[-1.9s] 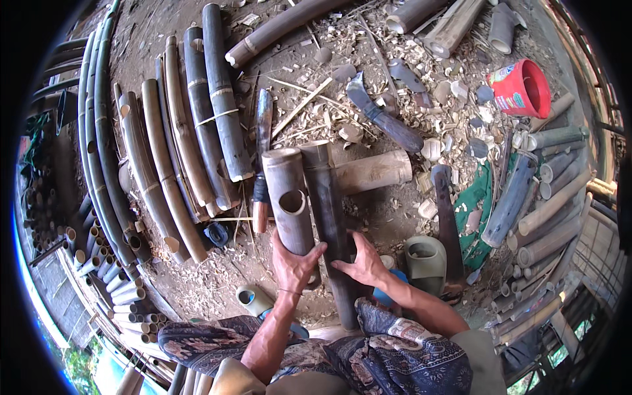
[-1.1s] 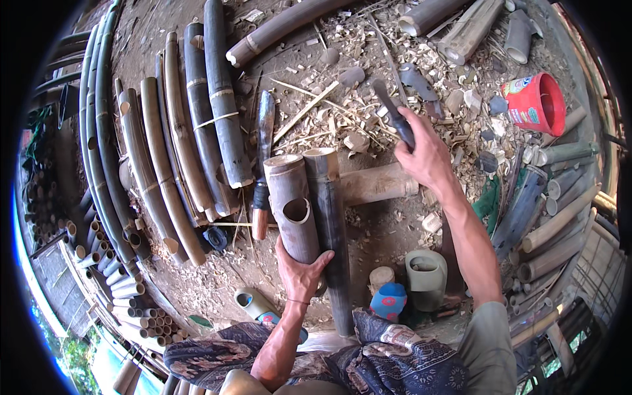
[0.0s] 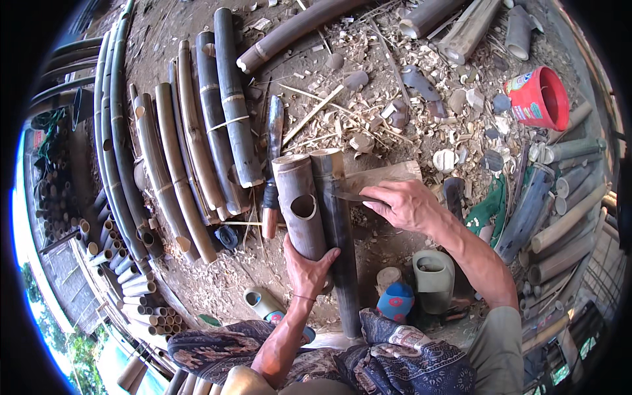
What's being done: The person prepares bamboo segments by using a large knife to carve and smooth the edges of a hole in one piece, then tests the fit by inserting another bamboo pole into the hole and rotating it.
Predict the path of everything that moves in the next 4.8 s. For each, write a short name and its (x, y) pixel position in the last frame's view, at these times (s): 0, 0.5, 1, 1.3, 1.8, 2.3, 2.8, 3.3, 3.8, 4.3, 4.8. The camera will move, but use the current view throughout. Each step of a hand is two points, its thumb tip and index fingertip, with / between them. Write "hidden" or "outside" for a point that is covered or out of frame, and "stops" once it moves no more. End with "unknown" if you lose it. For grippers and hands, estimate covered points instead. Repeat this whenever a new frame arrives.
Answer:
short bamboo segment with round holes: (302, 217) (303, 217) (307, 211) (306, 213) (310, 214) (305, 220) (184, 158) (183, 163) (164, 176) stops
short curved carving knife: (365, 197) (402, 236) (361, 284) (358, 283) (361, 285) (461, 163) (475, 179) stops
plain brown bamboo segment: (430, 15) (430, 15) (430, 15) (430, 15) (430, 15) (430, 15) (430, 15) (430, 15) (430, 15) (430, 15) (505, 11)
left hand: (339, 251)/(289, 230) (338, 248)/(288, 228) (340, 238)/(291, 220) (340, 238)/(292, 220) (343, 238)/(297, 221) (330, 238)/(289, 220) (192, 163)/(174, 163) (206, 171)/(176, 162) (200, 136)/(180, 122) (421, 46)/(405, 23) (456, 21)/(454, 24)
right hand: (368, 205)/(366, 194) (409, 251)/(400, 234) (365, 290)/(361, 279) (365, 287)/(360, 276) (369, 287)/(364, 279) (457, 185)/(470, 152) (466, 234)/(477, 213) (443, 314)/(456, 300) (434, 309)/(444, 301) (428, 310)/(436, 309) (430, 309)/(436, 308)

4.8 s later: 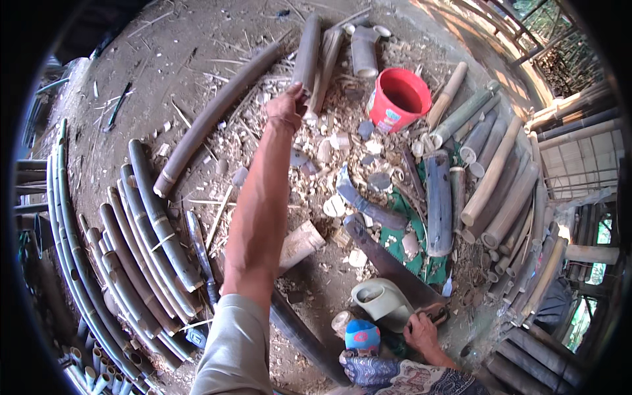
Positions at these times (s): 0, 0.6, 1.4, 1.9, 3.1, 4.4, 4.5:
short bamboo segment with round holes: (130, 294) (130, 294) (130, 294) (130, 294) (144, 315) (232, 335) (233, 335)
long dark bamboo pole: (291, 328) (291, 328) (287, 315) (379, 195) (401, 211) stops
plain brown bamboo segment: (307, 57) (298, 63) (195, 295) (260, 281) (310, 307) (296, 316) (295, 316)
left hand: (299, 83)/(300, 84) (315, 97)/(313, 108) (254, 366)/(242, 344) (312, 346)/(289, 335) (163, 343)/(165, 325) (258, 346)/(240, 330) (257, 346)/(240, 330)
right hand: (406, 327)/(411, 323) (405, 327)/(411, 324) (294, 337)/(307, 311) (369, 193)/(380, 160) (313, 343)/(319, 307) (287, 322)/(293, 297) (283, 326)/(293, 297)

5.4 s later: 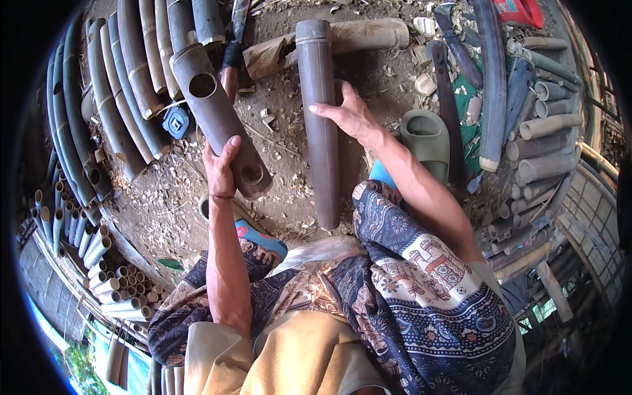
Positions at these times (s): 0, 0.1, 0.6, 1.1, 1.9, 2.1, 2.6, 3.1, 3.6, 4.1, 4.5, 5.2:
short bamboo segment with round holes: (219, 118) (218, 119) (223, 121) (222, 122) (238, 114) stops
plain brown bamboo segment: (320, 120) (319, 121) (321, 127) (321, 121) (409, 74) (395, 82) (264, 70) (276, 58) (275, 79) (265, 62) (274, 60) (298, 112)
left hand: (235, 138)/(228, 128) (234, 139)/(228, 129) (239, 139)/(233, 130) (235, 140)/(230, 131) (340, 186)/(332, 133) (279, 166)/(277, 105) (167, 44)/(170, 30) (226, 59)/(300, 51) (242, 62)/(286, 62) (216, 70)/(299, 41) (225, 70)/(312, 47) (303, 167)/(288, 122)
right hand: (309, 109)/(333, 88) (306, 114)/(323, 92) (300, 117)/(319, 101) (316, 108)/(318, 90) (476, 42)/(419, 15) (516, 76)/(468, 36) (370, 214)/(354, 141) (337, 218)/(322, 153) (324, 215)/(314, 149) (314, 228)/(317, 144) (319, 228)/(313, 154) (433, 57)/(457, 22)

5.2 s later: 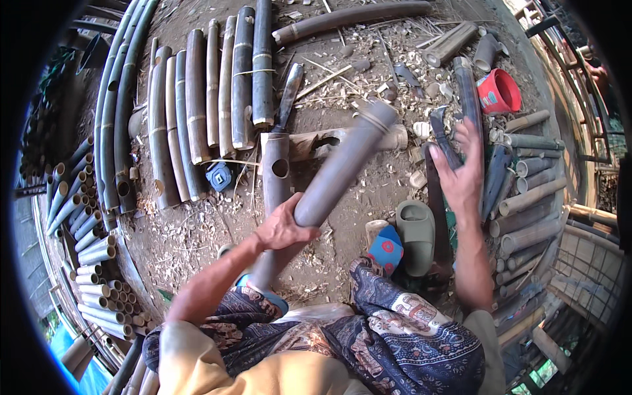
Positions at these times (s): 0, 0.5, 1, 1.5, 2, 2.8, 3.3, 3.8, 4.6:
short bamboo segment with round holes: (276, 183) (280, 182) (316, 178) stops
short curved carving knife: (443, 138) (443, 138) (444, 127) (453, 126) (431, 121) (375, 140) (372, 146) (401, 151) (359, 248)
plain brown bamboo segment: (326, 193) (342, 206) (344, 201) stops
left hand: (324, 233)/(317, 199) (300, 203)/(270, 186) (343, 206)/(299, 183) (342, 209)/(297, 187) (343, 209)/(299, 185) (342, 209)/(298, 186) (343, 209)/(297, 186) (344, 208)/(298, 184) (344, 195)/(301, 169)
right hand: (422, 160)/(442, 131) (336, 203)/(351, 190) (443, 145)/(456, 131) (455, 148)/(459, 129) (435, 154)/(433, 138) (378, 163)/(377, 156) (376, 164)/(376, 159) (411, 172)/(406, 160) (366, 251)/(361, 242)

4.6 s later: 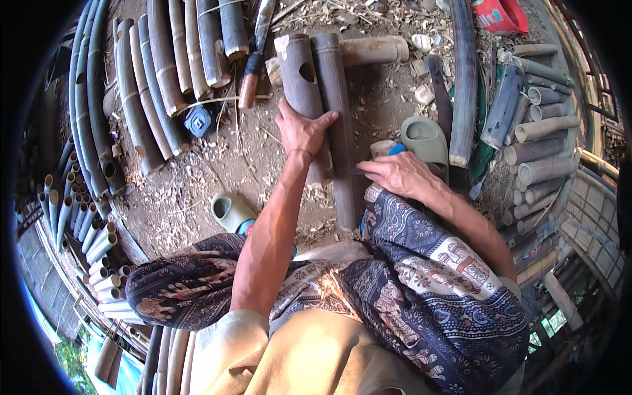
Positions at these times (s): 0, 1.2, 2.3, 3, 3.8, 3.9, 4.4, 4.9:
short bamboo segment with round holes: (305, 101) (314, 97) (150, 120) stops
short curved carving knife: (361, 173) (449, 45) (417, 48) stops
plain brown bamboo segment: (340, 128) (340, 128) (343, 134) (343, 113) (337, 109) stops
long machete with wooden handle: (258, 47) (258, 47) (258, 47) (258, 47) (253, 46) (272, 27) (523, 13) (467, 65)
left hand: (336, 116)/(282, 97) (340, 112)/(294, 98) (356, 132)/(333, 127) (358, 128)/(343, 125) (255, 86)/(249, 85) (272, 88)/(269, 82) (280, 125)/(271, 117) (240, 103)/(218, 87)
right hand: (369, 177)/(363, 167) (432, 57)/(451, 38) (405, 246)/(416, 236) (396, 221)/(405, 211) (311, 83)/(326, 64) (290, 69)/(293, 68) (545, 20)/(534, 13) (459, 72)/(467, 71)

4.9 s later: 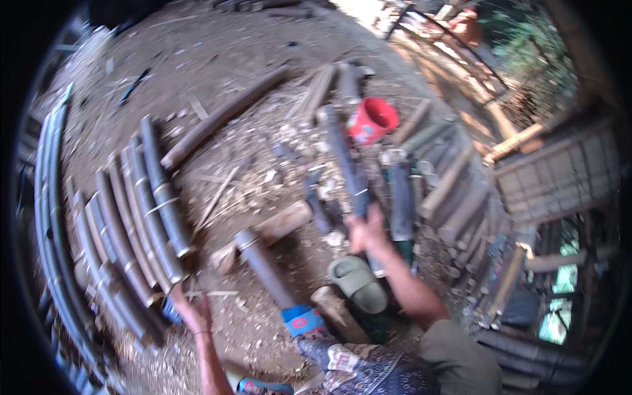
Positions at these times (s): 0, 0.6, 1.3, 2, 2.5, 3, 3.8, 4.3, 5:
long machete with wooden handle: (359, 197) (276, 232) (276, 232) (276, 232) (299, 202) (390, 132) (289, 223) (281, 238) (284, 222)
slim pale bamboo pole: (143, 222) (143, 222) (143, 222) (143, 222) (143, 222) (143, 222) (145, 224) (209, 285) (213, 215)
left hand: (204, 292)/(183, 281) (222, 307)/(207, 297) (240, 321)/(229, 313) (191, 271)/(171, 268) (168, 254)/(173, 253) (215, 298)/(213, 294) (176, 278)/(168, 282) (253, 328)/(247, 321) (256, 267)/(232, 250)
right hand: (354, 213)/(360, 206) (356, 262)/(366, 252) (385, 252)/(396, 241) (323, 275)/(325, 261) (315, 243)/(318, 240) (396, 133)/(400, 139) (314, 259)/(315, 237) (246, 302)/(232, 282) (305, 272)/(313, 247)

